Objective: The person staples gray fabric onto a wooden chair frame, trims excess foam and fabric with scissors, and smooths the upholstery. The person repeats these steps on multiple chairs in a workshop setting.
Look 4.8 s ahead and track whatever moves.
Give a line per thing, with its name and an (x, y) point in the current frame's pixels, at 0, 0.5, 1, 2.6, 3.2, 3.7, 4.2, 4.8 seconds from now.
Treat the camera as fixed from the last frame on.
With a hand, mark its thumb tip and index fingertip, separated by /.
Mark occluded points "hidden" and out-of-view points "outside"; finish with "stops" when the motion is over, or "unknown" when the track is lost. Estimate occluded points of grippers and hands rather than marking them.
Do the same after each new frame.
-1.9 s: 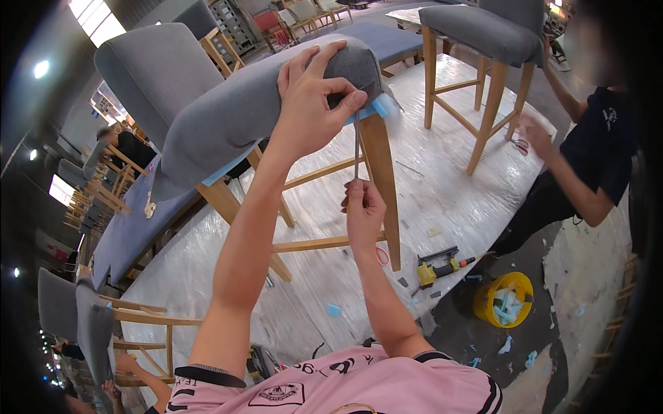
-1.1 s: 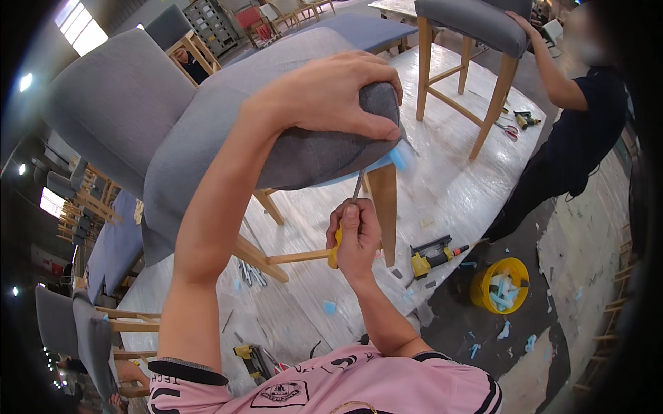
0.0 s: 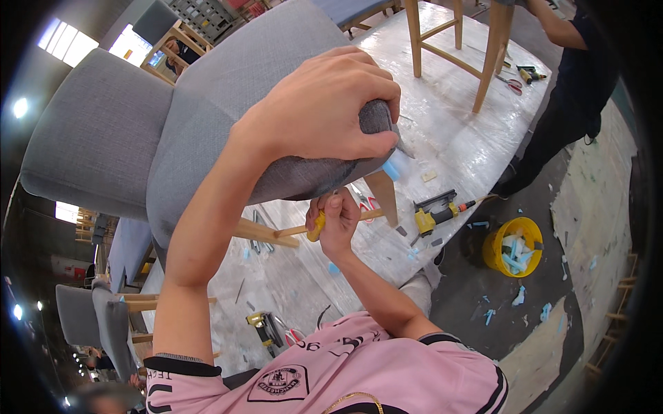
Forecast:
yellow-handled screwdriver: (318, 223) (314, 226) (340, 234) (468, 133) stops
gray fabric chair cover: (238, 103) (240, 106) (241, 116) (307, 109) (291, 106) (274, 124) (311, 111) (258, 124)
left hand: (387, 132)/(382, 112) (388, 134)/(381, 114) (388, 134)/(388, 110) (384, 183)/(389, 183) (385, 151)/(337, 156) (380, 143)/(333, 141) (372, 172)/(352, 165) (368, 158)/(330, 151)
right hand: (335, 196)/(321, 208) (334, 199)/(319, 211) (345, 213)/(339, 229) (398, 155)/(410, 181) (383, 157)/(405, 179) (327, 158)/(278, 110) (261, 201)/(206, 163) (315, 165)/(266, 130)

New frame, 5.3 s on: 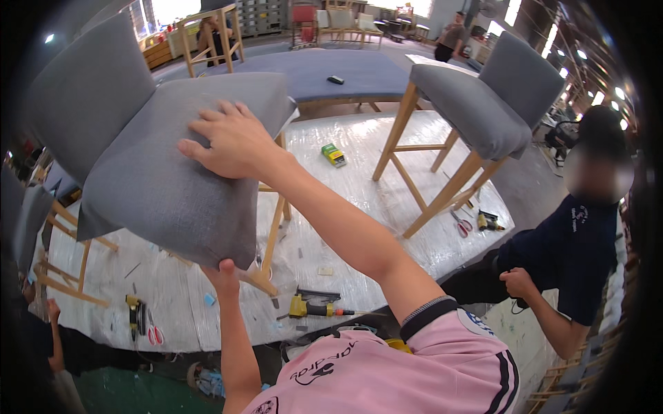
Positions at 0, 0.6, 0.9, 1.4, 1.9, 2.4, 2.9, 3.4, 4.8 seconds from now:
gray fabric chair cover: (186, 171) (162, 184) (205, 175) (191, 180) (192, 179) (195, 186) (190, 179) (209, 183) (206, 176)
left hand: (224, 266)/(203, 232) (242, 241)/(224, 224) (240, 247)/(225, 223) (229, 257)/(219, 230) (220, 255)/(211, 239) (220, 265)/(229, 251) (217, 264)/(214, 244) (224, 257)/(219, 245) (225, 262)/(217, 249)
right hand: (171, 167)/(179, 139) (180, 235)/(152, 183) (136, 224)/(120, 188) (237, 256)/(243, 270) (240, 254)/(244, 281) (247, 256)/(256, 281) (245, 257)/(261, 279) (240, 258)/(253, 284) (324, 274)/(324, 267)

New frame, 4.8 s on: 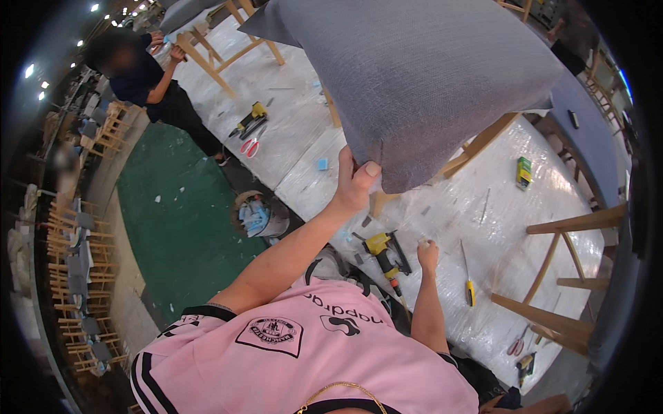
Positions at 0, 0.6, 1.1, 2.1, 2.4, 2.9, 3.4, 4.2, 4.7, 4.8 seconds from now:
small wooden block: (425, 242) (439, 229) (458, 210) (400, 156) (402, 157) (400, 155) (453, 206) (441, 221) (437, 226) (437, 226)
gray fabric chair cover: (425, 78) (406, 57) (408, 57) (406, 60) (408, 62) (408, 62) (409, 60) (410, 47) (412, 85) (419, 87)
left hand: (370, 167)/(373, 146) (322, 158)/(337, 135) (355, 163)/(353, 140) (387, 158)/(396, 140) (387, 158)/(396, 138) (387, 157)/(395, 137) (387, 157)/(389, 135) (378, 159)/(385, 150) (353, 166)/(375, 170) (352, 168)/(373, 173)
right hand: (420, 244)/(426, 239) (422, 243)/(424, 242) (450, 215)/(450, 213) (401, 163)/(416, 161) (401, 163)/(418, 166) (402, 164)/(420, 163) (449, 207)/(446, 214) (396, 172)/(368, 195) (390, 179)/(375, 208) (388, 183)/(375, 211)

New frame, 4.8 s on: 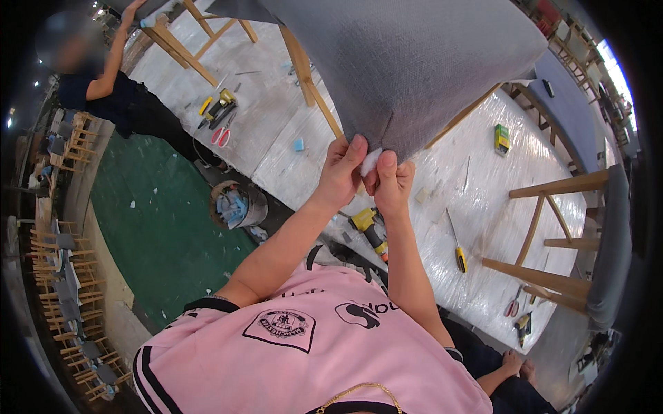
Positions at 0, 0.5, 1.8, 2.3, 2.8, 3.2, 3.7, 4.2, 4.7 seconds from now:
yellow pneumatic staple gun: (370, 230) (370, 230) (383, 218) (452, 203) (452, 200) (406, 238) (325, 192) (328, 196) (376, 238)
gray fabric chair cover: (414, 57) (392, 37) (384, 35) (397, 37) (394, 29) (395, 37) (397, 30) (404, 34) (409, 25)
left hand: (347, 140)/(369, 145) (367, 138)/(361, 99) (384, 138)/(371, 79) (388, 143)/(383, 79) (393, 142)/(394, 87) (403, 148)/(395, 104) (402, 156)/(411, 140) (396, 162)/(413, 142) (281, 182)/(280, 178)
right hand: (388, 154)/(372, 184) (386, 151)/(373, 185) (377, 229)/(395, 213) (412, 210)/(417, 203) (414, 197)/(416, 195) (359, 237)/(377, 215) (316, 183)/(352, 177) (316, 188)/(362, 185) (365, 240)/(377, 236)

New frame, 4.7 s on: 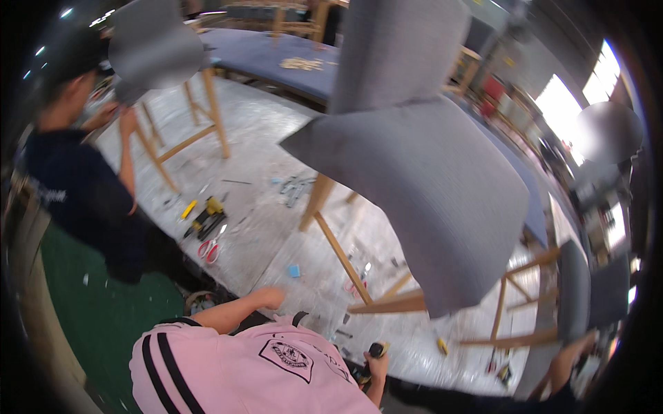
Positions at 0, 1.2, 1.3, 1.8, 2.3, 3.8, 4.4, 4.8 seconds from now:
gray fabric chair cover: (440, 191) (440, 191) (440, 191) (440, 191) (445, 209) (431, 221) (428, 213) (428, 213)
white and blue foam padding: hidden hidden hidden hidden hidden (422, 290) (411, 276) (411, 276)
left hand: (283, 309)/(279, 304) (287, 324)/(284, 323) (298, 331)/(295, 329) (394, 307)/(397, 304) (414, 313)/(417, 311) (440, 309)/(452, 261) (290, 404)/(284, 404) (270, 390)/(261, 386)
right hand: (365, 354)/(374, 350) (359, 346)/(357, 342) (374, 342)/(373, 338) (461, 309)/(472, 302) (452, 308)/(458, 309) (404, 330)/(403, 328) (363, 305)/(362, 301) (347, 288)/(350, 281)

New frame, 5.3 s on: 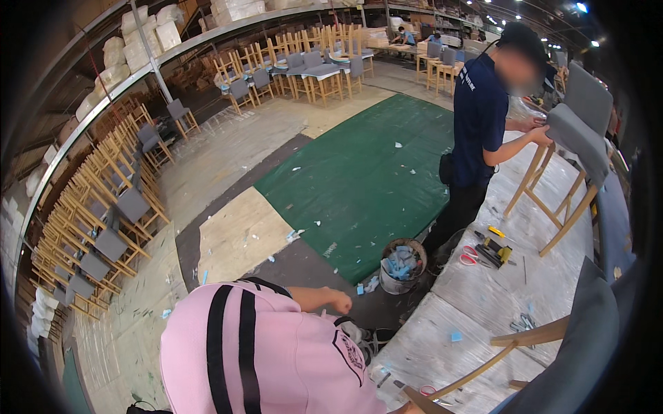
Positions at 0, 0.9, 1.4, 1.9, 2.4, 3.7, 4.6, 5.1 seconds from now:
red and white scissors: (427, 392) outside outside outside outside outside hidden outside
white and blue foam padding: outside outside outside (466, 412) (466, 409) outside outside (464, 412)
left hand: (347, 314)/(348, 311) (428, 394)/(445, 387) outside outside outside outside outside outside
right hand: (432, 383)/(438, 386) outside outside outside outside outside outside outside

